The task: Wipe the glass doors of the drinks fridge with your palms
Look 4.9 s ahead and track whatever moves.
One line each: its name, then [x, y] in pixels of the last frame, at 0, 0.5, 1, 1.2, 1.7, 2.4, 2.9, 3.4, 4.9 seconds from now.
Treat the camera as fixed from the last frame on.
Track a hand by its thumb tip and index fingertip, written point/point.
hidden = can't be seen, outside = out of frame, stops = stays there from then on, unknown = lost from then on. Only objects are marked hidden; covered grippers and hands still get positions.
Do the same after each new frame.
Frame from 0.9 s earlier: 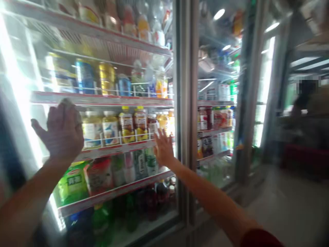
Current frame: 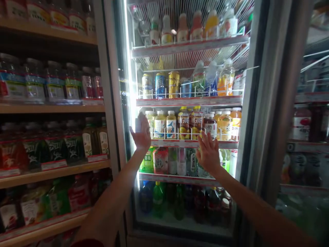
small crumpled wiping cloth: [142, 119] [163, 122] [176, 125] [181, 127] [212, 124] [217, 131] [215, 139] [217, 137] [150, 145]
left hand: [153, 130]/[152, 118] [169, 133]/[171, 121] unknown
right hand: [198, 149]/[199, 134] [199, 149]/[196, 135] [205, 149]/[203, 135] [183, 143]/[179, 131] [202, 134]/[199, 123] [212, 140]/[212, 130] [210, 147]/[209, 135] [212, 146]/[211, 134] [148, 154]/[143, 146]

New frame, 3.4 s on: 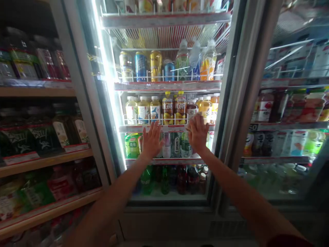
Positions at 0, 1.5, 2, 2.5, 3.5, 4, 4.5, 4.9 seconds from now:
small crumpled wiping cloth: [195, 121] [132, 132] [112, 134] [134, 128] [173, 137] [187, 140] [208, 140] [206, 151]
left hand: [162, 138]/[160, 125] [120, 147]/[113, 135] [107, 155]/[101, 143] [121, 159]/[116, 146] [163, 154]/[161, 140] [172, 155]/[171, 141] [184, 160]/[185, 146] [187, 169]/[186, 155]
right hand: [190, 130]/[190, 119] [130, 141]/[125, 133] [113, 142]/[106, 138] [134, 142]/[127, 136] [169, 147]/[165, 137] [185, 147]/[181, 138] [205, 147]/[203, 137] [204, 157]/[202, 147]

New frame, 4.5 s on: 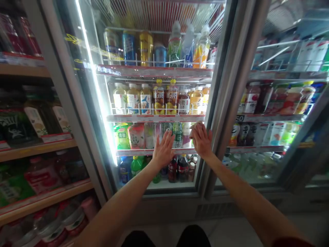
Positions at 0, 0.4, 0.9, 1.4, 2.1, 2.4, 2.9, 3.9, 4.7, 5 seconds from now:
small crumpled wiping cloth: [197, 130] [195, 141] [191, 152] [175, 146] [145, 157] [136, 153] [117, 157] [121, 165] [147, 165] [160, 167]
left hand: [173, 150]/[174, 136] [175, 158]/[176, 144] [172, 173]/[172, 159] unknown
right hand: [194, 137]/[192, 127] [193, 147]/[191, 137] [188, 158]/[186, 150] [174, 155]/[169, 148] [147, 164]/[140, 159] [136, 163]/[129, 158] [119, 165]/[111, 162] [122, 170]/[113, 167] [152, 173]/[143, 170] [163, 174]/[156, 169]

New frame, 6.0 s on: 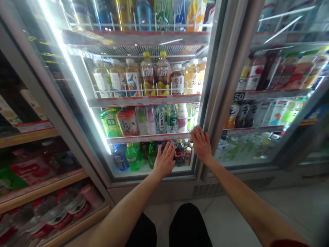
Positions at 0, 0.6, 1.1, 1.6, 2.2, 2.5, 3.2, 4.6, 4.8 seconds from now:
small crumpled wiping cloth: [196, 132] [182, 110] [200, 104] [168, 98] [152, 91] [146, 97] [117, 103] [128, 101] [151, 93]
left hand: [175, 161]/[175, 147] [184, 125]/[186, 114] [189, 115]/[197, 106] [169, 113]/[172, 98] [144, 103]/[151, 95] [138, 112]/[144, 100] [115, 117]/[116, 106] [116, 129]/[107, 117] [115, 130]/[106, 118]
right hand: [194, 142]/[191, 133] [180, 123]/[184, 107] [193, 121]/[199, 105] [174, 108]/[170, 95] [175, 99]/[176, 80] [152, 108]/[146, 93] [154, 114]/[148, 99] [126, 114]/[122, 107] [143, 107]/[140, 97]

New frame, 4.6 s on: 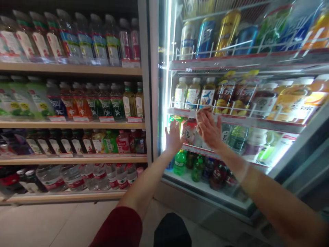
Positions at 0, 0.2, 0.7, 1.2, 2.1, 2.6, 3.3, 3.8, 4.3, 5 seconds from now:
small crumpled wiping cloth: [205, 115] [234, 112] [264, 104] [282, 116] [280, 119] [258, 112] [294, 90] [243, 99] [282, 90] [240, 86]
left hand: [183, 135]/[179, 123] [182, 135]/[179, 123] [191, 134]/[188, 121] [202, 135]/[202, 121] [210, 133]/[210, 120] [207, 127]/[206, 112] [191, 115]/[187, 102] [176, 118]/[172, 106] [179, 114]/[174, 101] [182, 115]/[177, 102]
right hand: [199, 125]/[197, 119] [218, 123]/[219, 113] [239, 122]/[243, 107] [254, 129]/[260, 114] [258, 133]/[262, 119] [251, 124]/[251, 110] [260, 108]/[269, 91] [228, 113]/[228, 98] [251, 106]/[257, 89] [215, 103]/[216, 88]

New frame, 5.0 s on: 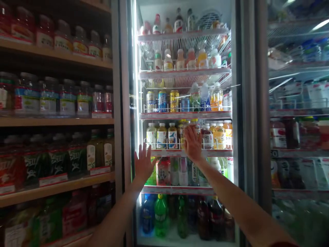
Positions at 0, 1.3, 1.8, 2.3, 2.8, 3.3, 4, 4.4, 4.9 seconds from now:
small crumpled wiping cloth: [191, 130] [170, 151] [173, 151] [210, 146] [243, 149] [220, 136] [214, 126] [194, 124] [169, 129]
left hand: [156, 156]/[150, 145] [146, 170]/[142, 158] [155, 168]/[152, 156] [170, 166]/[167, 154] [179, 165]/[177, 153] [179, 162]/[177, 150] [166, 152]/[162, 140] [158, 152]/[151, 139] [149, 156]/[142, 144]
right hand: [180, 143]/[177, 133] [168, 162]/[164, 152] [176, 161]/[171, 152] [203, 158]/[202, 147] [226, 154]/[230, 143] [213, 146]/[213, 134] [200, 136]/[201, 123] [183, 136]/[182, 124] [164, 142]/[159, 132]

